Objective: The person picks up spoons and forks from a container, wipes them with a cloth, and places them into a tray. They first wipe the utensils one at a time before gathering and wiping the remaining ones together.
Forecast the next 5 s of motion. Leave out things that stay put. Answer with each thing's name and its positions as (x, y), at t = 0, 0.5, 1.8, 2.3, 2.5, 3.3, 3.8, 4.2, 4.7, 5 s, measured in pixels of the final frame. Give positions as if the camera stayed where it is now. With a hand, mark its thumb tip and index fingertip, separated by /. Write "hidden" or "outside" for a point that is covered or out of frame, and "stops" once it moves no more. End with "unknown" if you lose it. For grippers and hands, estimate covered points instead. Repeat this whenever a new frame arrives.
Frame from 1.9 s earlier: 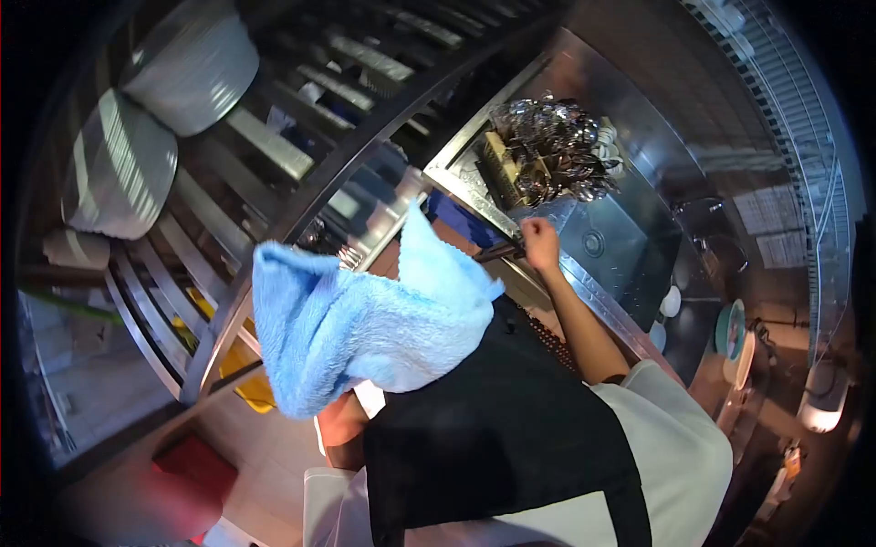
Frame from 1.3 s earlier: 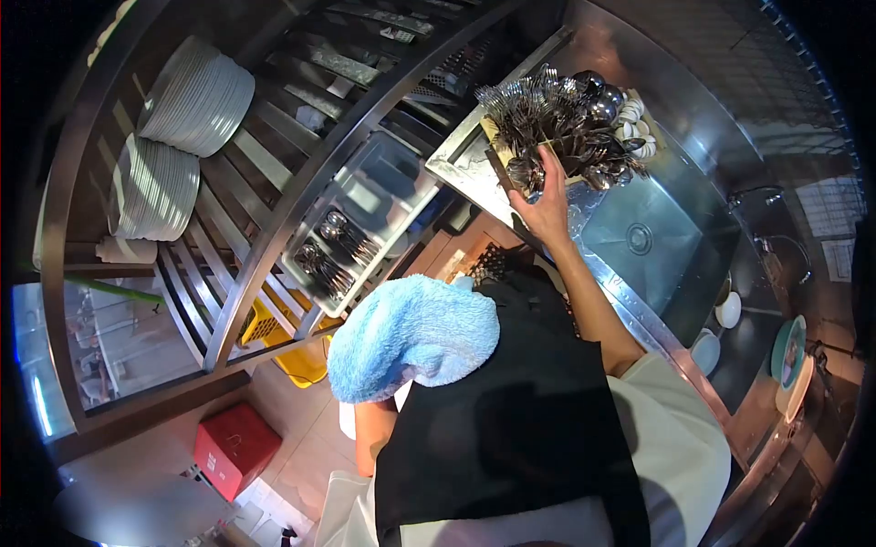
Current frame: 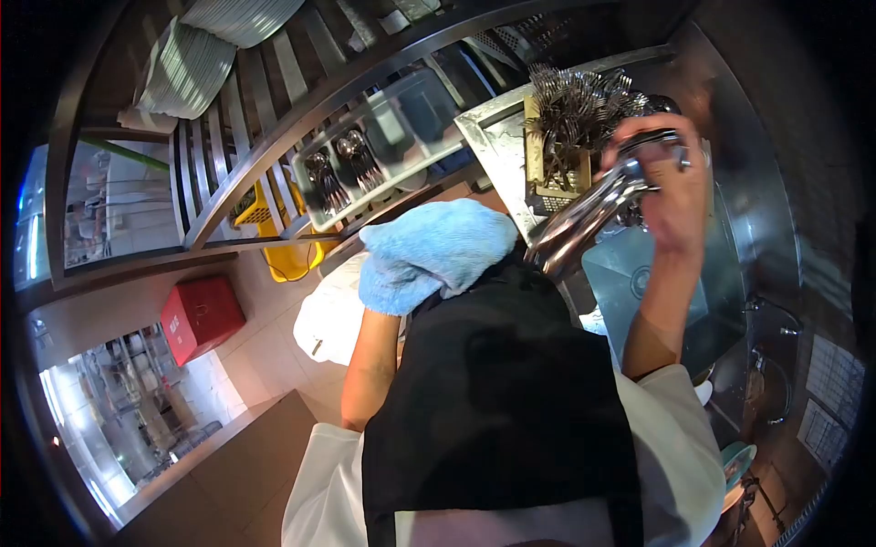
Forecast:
light blue cloth: (435, 253) (421, 273) (405, 275) (386, 284) (319, 299) (360, 285) (385, 273) (371, 276) (342, 263) (319, 247)
bunch of metal spoons: (602, 198) (438, 242) (417, 248) (385, 277) (271, 319) (336, 349) (385, 283) (371, 276) (329, 263) (307, 242)
left hand: (441, 258)/(440, 224) (447, 228)/(434, 204) (436, 277)/(423, 237) (363, 245)/(368, 240) (217, 307)/(230, 280) (304, 342)/(309, 339) (390, 300)/(384, 300) (376, 290)/(367, 288) (324, 255)/(313, 257) (297, 235)/(289, 240)
right hand: (638, 144)/(639, 126) (438, 225)/(409, 215) (512, 188)/(505, 188) (460, 265)/(431, 223) (452, 283)/(443, 271) (399, 138)/(370, 147) (352, 229)/(362, 224) (338, 219)/(344, 226) (340, 223)/(344, 223) (327, 214)/(332, 213)

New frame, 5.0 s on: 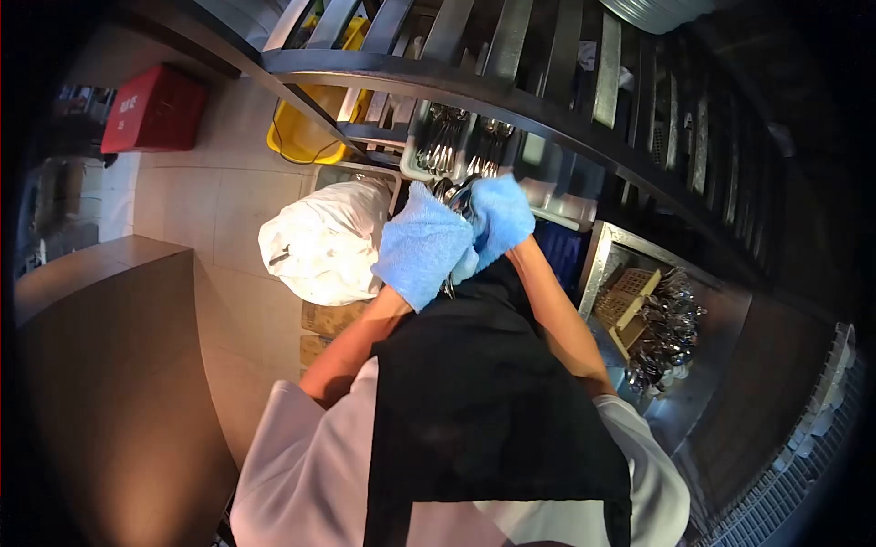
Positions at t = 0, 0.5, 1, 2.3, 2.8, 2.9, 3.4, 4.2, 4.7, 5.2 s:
light blue cloth: (454, 238) (449, 218) (468, 218) (442, 241) (461, 235) (463, 233) (448, 232) (446, 230) (460, 232) (447, 228)
bunch of metal spoons: (453, 226) (450, 197) (460, 204) (439, 236) (454, 225) (458, 219) (450, 223) (442, 225) (460, 229) (452, 223)
left hand: (468, 224)/(440, 208) (461, 210)/(445, 195) (472, 216)/(460, 210) (440, 251)/(429, 244) (461, 227)/(433, 212) (452, 220)/(427, 206) (458, 235)/(451, 226) (443, 230)/(438, 229) (468, 221)/(444, 208) (451, 221)/(434, 209)
right hand: (472, 201)/(478, 206) (473, 169)/(472, 171) (484, 164)/(486, 164) (467, 183)/(462, 191) (481, 170)/(475, 180) (483, 178)/(510, 192) (486, 187)/(489, 184) (474, 174)/(471, 180) (492, 193)/(490, 191) (462, 164)/(458, 166)

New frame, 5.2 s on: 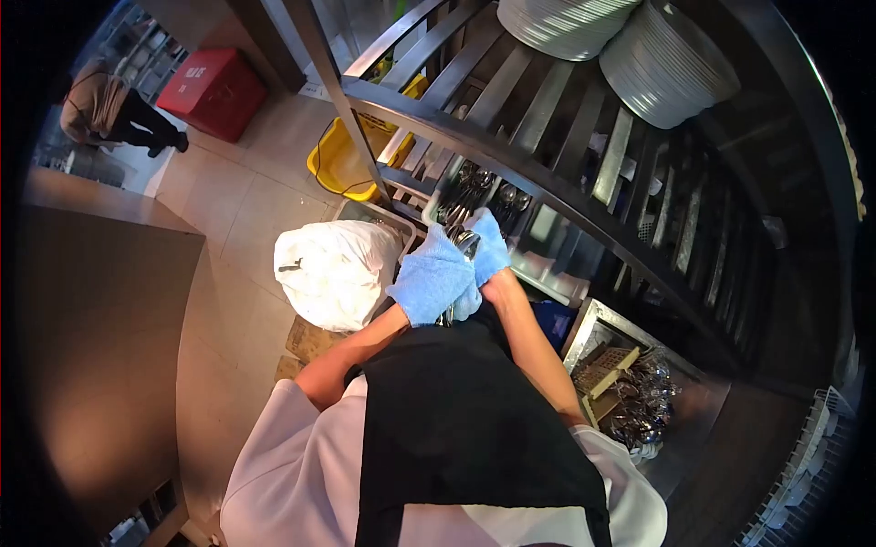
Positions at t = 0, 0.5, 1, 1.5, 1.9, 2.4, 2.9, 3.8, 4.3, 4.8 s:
light blue cloth: (452, 269) (457, 274) (463, 267) (457, 286) (450, 285) (466, 285) (457, 279) (441, 283) (475, 284) (465, 278)
bunch of metal spoons: (457, 267) (463, 264) (463, 266) (459, 282) (443, 285) (469, 276) (461, 273) (456, 268) (439, 252) (464, 269)
left hand: (456, 264)/(444, 252) (459, 267)/(449, 259) (469, 262)/(453, 245) (462, 283)/(454, 278) (445, 283)/(443, 280) (449, 271)/(448, 252) (451, 274)/(443, 270) (444, 274)/(438, 270) (422, 270)/(420, 258) (440, 275)/(439, 272)
right hand: (477, 216)/(474, 217) (487, 235)/(483, 242) (500, 225)/(488, 224) (497, 254)/(500, 259) (488, 242)/(479, 242) (509, 251)/(509, 247) (497, 254)/(496, 252) (473, 256)/(474, 259) (541, 267)/(524, 270) (492, 247)/(491, 251)

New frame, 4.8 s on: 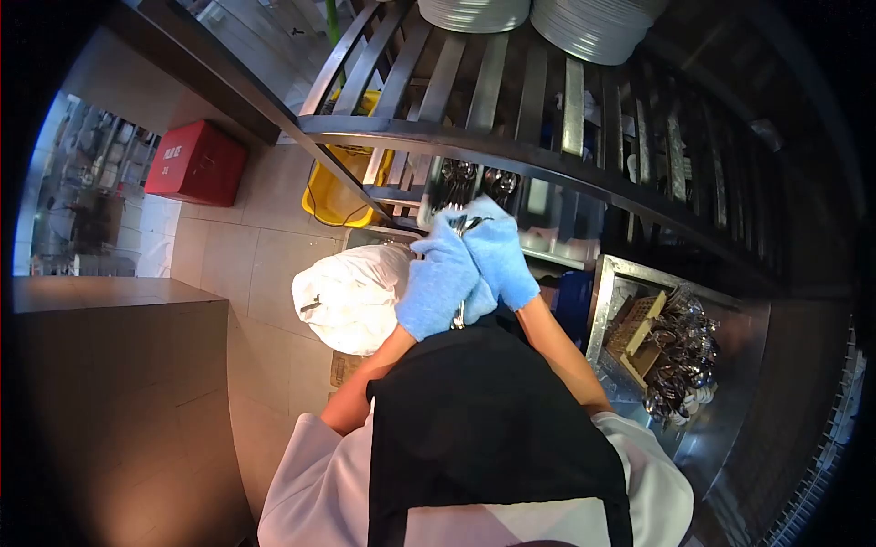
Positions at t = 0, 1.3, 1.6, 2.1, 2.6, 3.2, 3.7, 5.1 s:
light blue cloth: (465, 268) (467, 271) (461, 273) (454, 282) (461, 274) (459, 271) (454, 268) (438, 249)
bunch of metal spoons: (463, 260) (464, 265) (458, 260) (450, 261) (457, 258) (461, 255) (455, 254) (439, 234)
left hand: (441, 271)/(440, 269) (455, 265)/(441, 252) (439, 268)/(426, 254) (441, 263)/(418, 249) (447, 260)/(435, 252) (435, 255)/(424, 236) (442, 259)/(426, 251) (422, 233)/(411, 231)
right hand: (483, 231)/(483, 236) (477, 223)/(477, 213) (480, 242)/(483, 242) (480, 249)/(484, 242) (480, 239)/(481, 227) (484, 244)/(492, 241) (475, 231)/(473, 232) (445, 222)/(449, 225)

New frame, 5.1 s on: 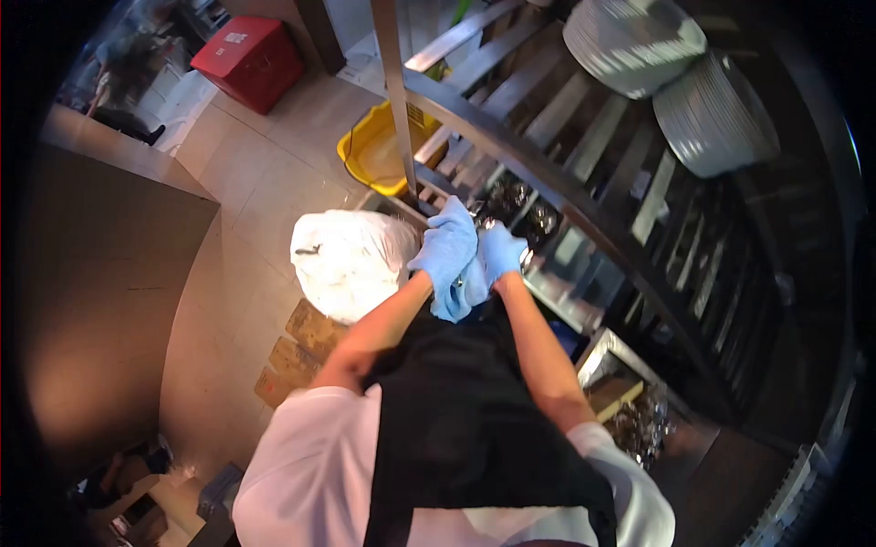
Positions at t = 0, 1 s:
left hand: (458, 236)/(448, 229) (472, 248)/(446, 213)
right hand: (480, 234)/(482, 238) (504, 234)/(502, 239)

